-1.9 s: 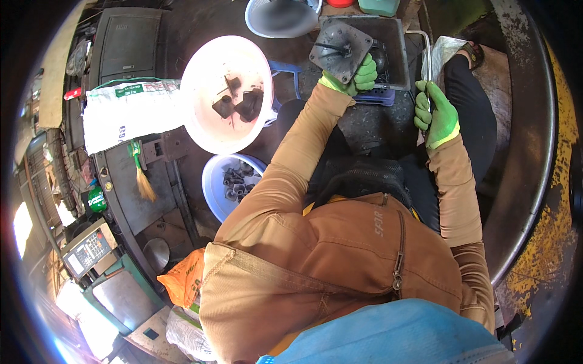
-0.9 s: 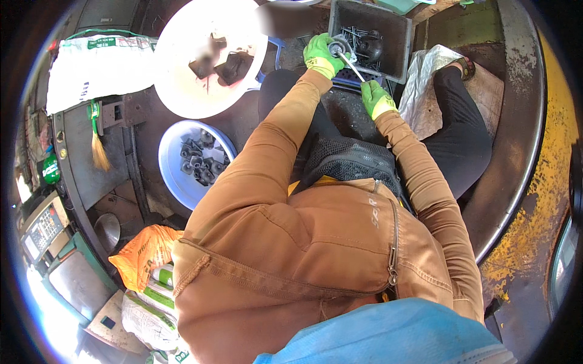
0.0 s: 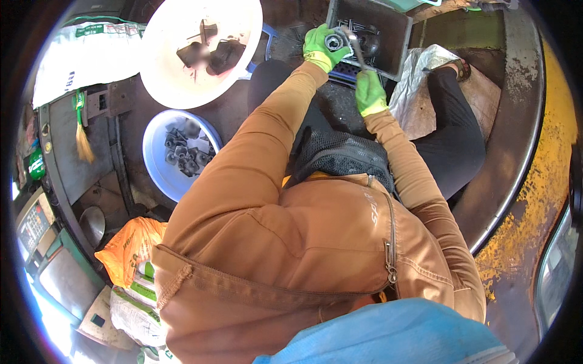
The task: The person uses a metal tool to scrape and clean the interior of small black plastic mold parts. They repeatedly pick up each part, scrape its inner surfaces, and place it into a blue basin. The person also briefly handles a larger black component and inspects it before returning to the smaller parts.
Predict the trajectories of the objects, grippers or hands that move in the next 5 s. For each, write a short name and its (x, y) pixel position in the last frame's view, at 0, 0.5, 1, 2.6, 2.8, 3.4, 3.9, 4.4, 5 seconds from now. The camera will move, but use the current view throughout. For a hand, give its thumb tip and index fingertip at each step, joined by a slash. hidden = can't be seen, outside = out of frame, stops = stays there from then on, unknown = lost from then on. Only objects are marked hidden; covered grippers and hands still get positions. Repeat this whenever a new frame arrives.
L-shaped metal rod: (359, 55) (351, 57) (347, 63) (452, 77) (446, 75) (369, 52) (376, 55) (365, 52) (347, 64)
black plastic horn part: (336, 43) (335, 42) (334, 44) outside stops
black plastic horn part: (367, 43) (367, 43) (367, 43) (369, 23) (370, 18) (339, 43) stops
left hand: (347, 54)/(335, 35) (347, 55)/(331, 32) (346, 53)/(329, 29) (358, 27)/(361, 13) (356, 13)/(368, 5) (338, 45)/(329, 33) (346, 55)/(334, 33) stops
right hand: (358, 77)/(359, 78) (356, 77)/(356, 79) (355, 79)/(356, 83) (445, 96)/(433, 98) (438, 92)/(426, 96) (373, 79)/(371, 81) (371, 76)/(369, 74) (365, 77)/(363, 74) (355, 81)/(357, 86)

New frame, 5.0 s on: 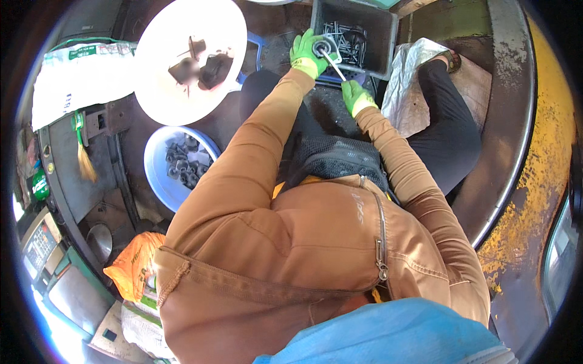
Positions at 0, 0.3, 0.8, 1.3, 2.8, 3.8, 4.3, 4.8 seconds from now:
L-shaped metal rod: (334, 67) (335, 66) (341, 67) (337, 68) (429, 70) (436, 74) (430, 73) (339, 65)
black plastic horn part: outside outside outside outside outside (335, 5) (352, 35) (317, 49)
black plastic horn part: (323, 49) (324, 49) (324, 50) (324, 50) outside hidden hidden hidden
left hand: (336, 59)/(321, 37) (336, 61)/(323, 38) (337, 62)/(324, 38) (337, 63)/(325, 39) outside (341, 5)/outside (341, 31)/(339, 31) (306, 49)/(300, 52)
right hand: (344, 84)/(347, 88) (347, 84)/(349, 88) (349, 83)/(350, 87) (345, 85)/(345, 89) (423, 98)/(412, 108) (426, 94)/(418, 106) (424, 92)/(414, 101) (347, 82)/(348, 86)

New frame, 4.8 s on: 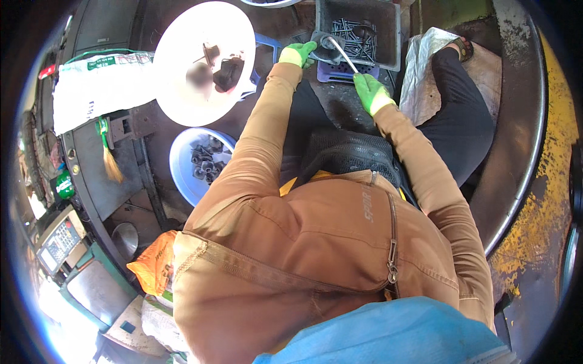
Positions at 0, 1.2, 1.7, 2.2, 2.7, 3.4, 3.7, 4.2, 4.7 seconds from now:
L-shaped metal rod: (347, 60) (348, 63) (347, 63) (436, 67) (438, 63) (434, 59) (436, 60) (430, 60) (434, 64)
black plastic horn part: (325, 46) (334, 43) (332, 45) (269, 13) (282, 8) outside outside hidden hidden
pale blue plastic basket: (271, 3) (271, 3) (271, 3) (271, 3) (271, 3) (271, 3) (271, 3) outside outside
left hand: (315, 47)/(310, 50) (339, 50)/(323, 31) (343, 54)/(327, 33) (290, 22)/(285, 6) (270, 4)/(290, 9) outside outside (269, 1)/(255, 3) (273, 6)/(279, 1)
right hand: (357, 76)/(359, 81) (356, 78)/(361, 83) (358, 76)/(362, 81) (431, 92)/(423, 103) (435, 86)/(427, 100) (434, 88)/(427, 102) (434, 88)/(428, 104) (427, 91)/(423, 106) (428, 91)/(427, 106)

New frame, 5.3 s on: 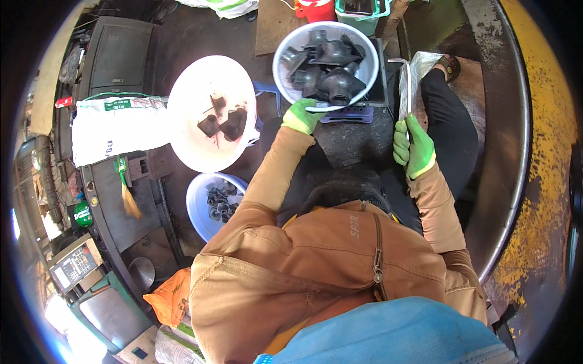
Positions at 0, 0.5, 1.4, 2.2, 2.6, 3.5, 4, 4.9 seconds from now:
L-shaped metal rod: (409, 94) (439, 8) outside hidden hidden hidden hidden hidden
pale blue plastic basket: (325, 66) (344, 66) (318, 90) stops
black plastic horn part: hidden hidden hidden (346, 45) (342, 47) (383, 74) (406, 108) (426, 134)
small dark trimming knife: hidden hidden outside (422, 67) (402, 69) hidden hidden hidden
left hand: (322, 112)/(315, 104) (328, 92)/(330, 94) (300, 136)/(302, 124) (366, 55)/(347, 39) (360, 54)/(342, 39) (398, 98)/(377, 42) (428, 128)/(408, 75) (438, 179)/(452, 108)
right hand: (409, 114)/(401, 129) (432, 28)/(423, 27) outside (427, 61)/(416, 57) (407, 63)/(398, 55) (387, 95)/(386, 69) (399, 120)/(392, 83) (409, 122)/(409, 76)

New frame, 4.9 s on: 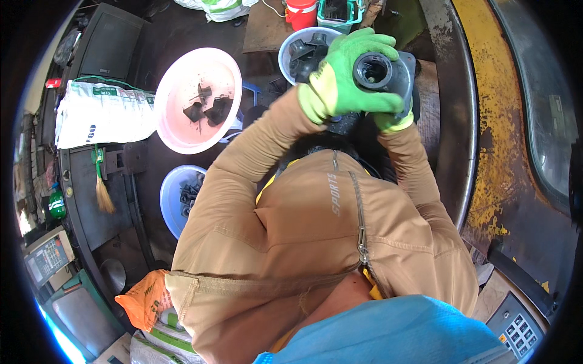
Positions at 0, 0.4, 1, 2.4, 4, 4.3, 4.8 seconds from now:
black plastic horn part: (380, 76) (376, 85) (378, 81) (371, 91) (360, 44) (345, 67) (295, 89)
yellow sliding machine door with window: (527, 146) (527, 146) (527, 146) (527, 146) hidden (516, 26) (516, 26)
left hand: (393, 105)/(394, 58) (388, 112)/(400, 79) (394, 103)/(394, 68) (377, 115)/(388, 84) (385, 54)/(387, 39) (374, 58)/(387, 54) (309, 60)/(321, 65)
right hand: (369, 75)/(369, 49) (362, 106)/(359, 67) (358, 84)/(363, 64) (347, 131)/(339, 80) unknown

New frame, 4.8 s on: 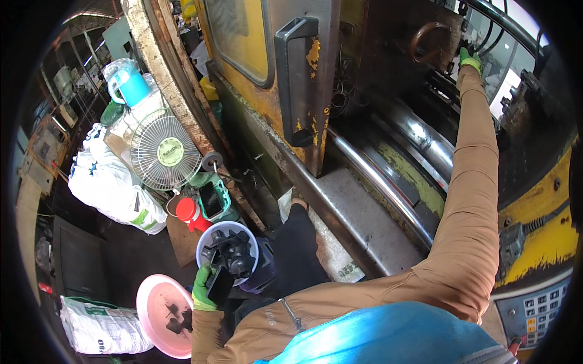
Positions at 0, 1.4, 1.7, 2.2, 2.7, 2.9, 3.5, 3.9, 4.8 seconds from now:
black plastic horn part: (220, 285) (242, 262) (242, 262) (242, 272) (250, 286) (251, 286) (248, 289) stops
small dark trimming knife: hidden hidden (331, 83) (341, 115) (345, 198) (385, 143) (418, 195) (403, 207) (405, 206)
yellow sliding machine door with window: (269, 64) (277, 76) (288, 56) (288, 78) (293, 138) (322, 109) (365, 134) (347, 113) (347, 113)
left hand: (204, 269)/(215, 266) (180, 302)/(179, 297) (177, 306)/(174, 305) (224, 273)/(230, 269) (251, 289)/(251, 282) (253, 290)/(252, 283) (250, 291)/(249, 283) (251, 293)/(250, 285) (250, 294)/(251, 288)
right hand: (463, 49)/(469, 53) (304, 77)/(298, 66) (317, 76)/(314, 58) (327, 96)/(329, 89) (349, 185)/(343, 156) (387, 113)/(377, 98) (450, 168)/(430, 144) (417, 177)/(396, 158) (414, 179)/(395, 159)

